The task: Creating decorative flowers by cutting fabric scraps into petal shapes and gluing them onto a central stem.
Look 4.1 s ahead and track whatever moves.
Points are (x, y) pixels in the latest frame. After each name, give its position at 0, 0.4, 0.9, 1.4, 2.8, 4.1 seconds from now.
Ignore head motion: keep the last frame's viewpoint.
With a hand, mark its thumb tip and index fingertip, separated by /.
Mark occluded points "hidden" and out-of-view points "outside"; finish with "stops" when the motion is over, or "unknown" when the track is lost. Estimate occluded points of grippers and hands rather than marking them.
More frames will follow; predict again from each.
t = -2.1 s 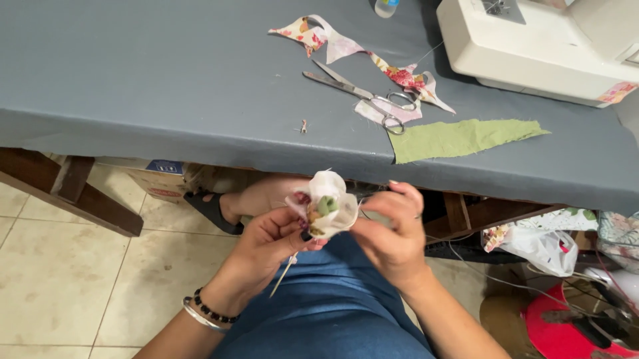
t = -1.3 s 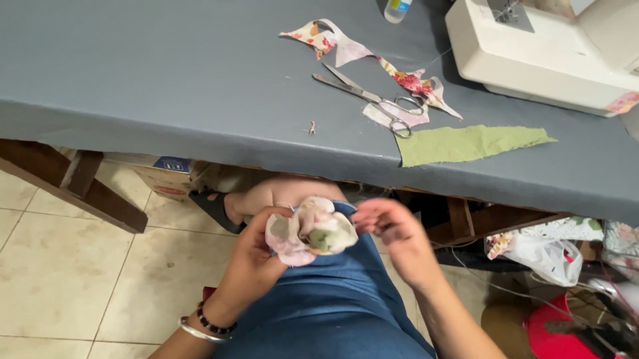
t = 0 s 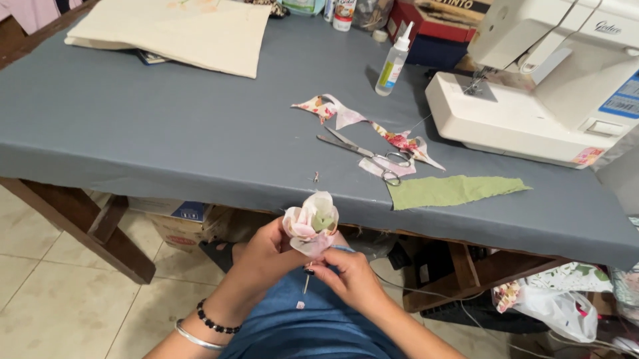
floral fabric flower on a wooden stick: (312, 225) (294, 223) (312, 199) (317, 204) (304, 242) (281, 240)
left hand: (321, 247)/(322, 226) (315, 244)/(309, 223) (307, 219)/(311, 184) (296, 208)/(281, 216) (309, 225)/(310, 228) (293, 266)/(298, 261)
right hand: (310, 270)/(313, 268) (303, 274)/(303, 269) (305, 242)/(307, 241) (308, 244)/(310, 239) (302, 263)/(300, 252) (304, 286)/(307, 270)

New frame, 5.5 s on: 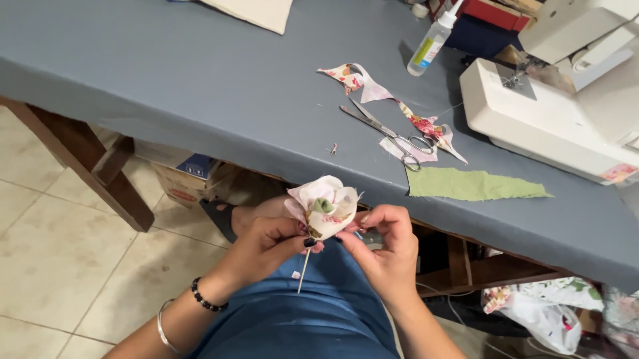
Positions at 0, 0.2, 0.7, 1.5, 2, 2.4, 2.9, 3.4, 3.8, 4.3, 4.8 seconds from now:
floral fabric flower on a wooden stick: (323, 208) (328, 211) (339, 231) (350, 226) (344, 223) (335, 213) (336, 226) (338, 246) (334, 252) (319, 242) (301, 206)
left hand: (311, 242)/(319, 242) (314, 245)/(327, 248) (308, 248)/(313, 255) (328, 252)/(329, 233) (322, 245)/(330, 231) (318, 230)/(320, 220) (321, 245)/(321, 224) (321, 261)/(315, 262) (313, 257)/(323, 249) (308, 244)/(314, 247) (285, 216)/(271, 231)
right hand: (339, 237)/(369, 223) (346, 229)/(367, 219) (345, 243)/(357, 213) (332, 250)/(350, 200) (343, 245)/(362, 200) (341, 231)/(348, 225) (350, 236)/(349, 230) (345, 311)/(347, 192) (364, 305)/(358, 206) (365, 259)/(361, 233) (331, 250)/(345, 225)

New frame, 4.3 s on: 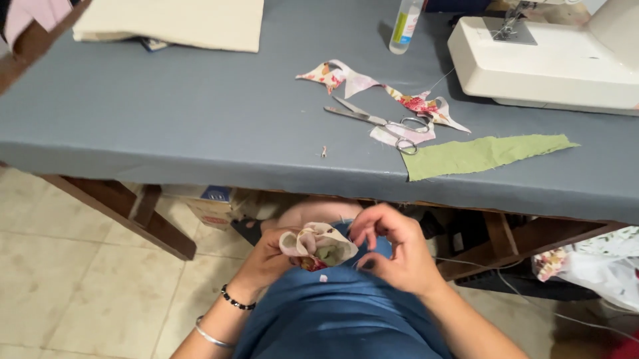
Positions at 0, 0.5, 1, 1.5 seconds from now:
floral fabric flower on a wooden stick: (318, 246) (302, 213) (299, 200) (309, 197)
left hand: (306, 251)/(316, 252) (289, 226)/(278, 243) (280, 211)/(300, 211) (309, 209)/(310, 213)
right hand: (357, 258)/(355, 231) (328, 253)/(334, 227) (321, 247)/(338, 234) (312, 228)/(314, 228)

